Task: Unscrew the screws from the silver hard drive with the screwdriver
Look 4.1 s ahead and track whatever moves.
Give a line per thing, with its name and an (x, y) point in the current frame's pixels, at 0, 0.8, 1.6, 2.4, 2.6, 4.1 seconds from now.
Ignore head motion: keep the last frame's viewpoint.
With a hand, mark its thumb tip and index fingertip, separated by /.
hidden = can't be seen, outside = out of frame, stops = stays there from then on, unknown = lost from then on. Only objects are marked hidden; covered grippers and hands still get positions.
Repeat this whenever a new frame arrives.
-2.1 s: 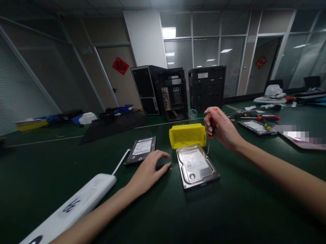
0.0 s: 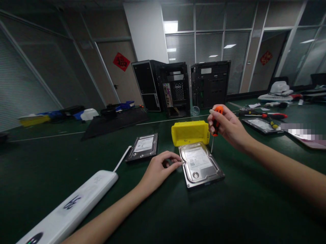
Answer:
orange and black screwdriver: (215, 127) (215, 126) (216, 127) (214, 127) (214, 123) (199, 117)
left hand: (181, 162)/(183, 160) (200, 136)/(200, 137) (201, 140)/(202, 140) (202, 142)/(204, 142) (201, 142)/(204, 145) (200, 143)/(203, 142)
right hand: (212, 114)/(213, 113) (212, 113)/(213, 114) (212, 114)/(213, 114) (212, 114)/(210, 118) (209, 112)/(209, 116) (193, 110)/(195, 112)

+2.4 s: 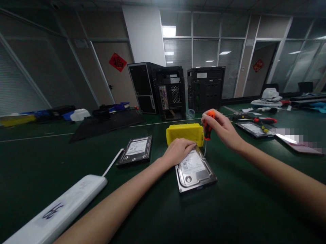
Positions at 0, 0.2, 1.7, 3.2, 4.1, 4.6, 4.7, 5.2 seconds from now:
orange and black screwdriver: (207, 131) (207, 127) (194, 121) stops
right hand: (205, 118)/(204, 122) (203, 116)/(203, 120) (188, 114)/(190, 116) (188, 114)/(190, 116) (188, 116)/(187, 114) stops

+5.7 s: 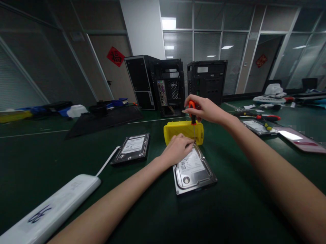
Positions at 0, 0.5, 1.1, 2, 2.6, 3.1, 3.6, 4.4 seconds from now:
left hand: (193, 144)/(197, 144) (194, 145)/(196, 142) (192, 145)/(192, 140) (193, 146)/(195, 144) stops
right hand: (185, 113)/(187, 110) (188, 110)/(185, 109) (185, 111)/(191, 110) (185, 106)/(189, 111) (185, 106)/(181, 108) (188, 103)/(184, 107) (185, 106)/(188, 112) (186, 107)/(183, 110)

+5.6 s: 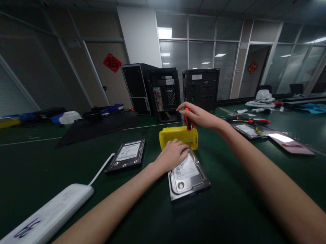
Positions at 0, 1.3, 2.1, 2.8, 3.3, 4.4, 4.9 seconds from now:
right hand: (181, 113)/(180, 114) (183, 112)/(180, 114) (186, 109)/(183, 113) (185, 111)/(190, 116) (183, 114)/(188, 116) (187, 109)/(181, 110) (182, 114)/(183, 116)

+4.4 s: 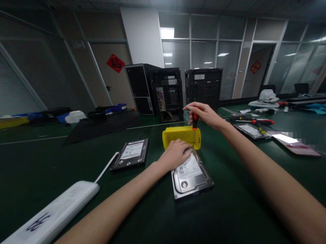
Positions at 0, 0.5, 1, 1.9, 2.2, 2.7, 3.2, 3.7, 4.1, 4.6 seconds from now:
left hand: (192, 151)/(194, 148) (192, 151)/(194, 148) (191, 150)/(190, 144) (191, 150)/(189, 145) (191, 150)/(189, 146) (191, 149)/(189, 144) (192, 150)/(189, 146) stops
right hand: (190, 108)/(184, 109) (185, 114)/(186, 115) (187, 110)/(187, 119) (186, 111)/(185, 118) (182, 117)/(186, 119) (181, 116)/(186, 120) (184, 114)/(184, 115) (183, 116)/(185, 118) (184, 113)/(182, 117) (185, 113)/(183, 116)

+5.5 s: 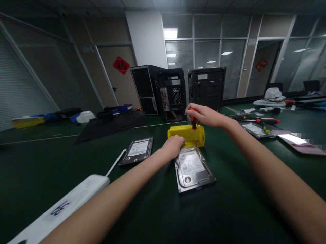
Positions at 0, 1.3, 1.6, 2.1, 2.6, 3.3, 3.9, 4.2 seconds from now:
right hand: (188, 113)/(187, 116) (189, 113)/(188, 116) (194, 114)/(190, 117) (195, 115)/(190, 117) (193, 116)/(189, 118) (190, 117)/(191, 117) (190, 117)/(188, 113) (194, 114)/(190, 114)

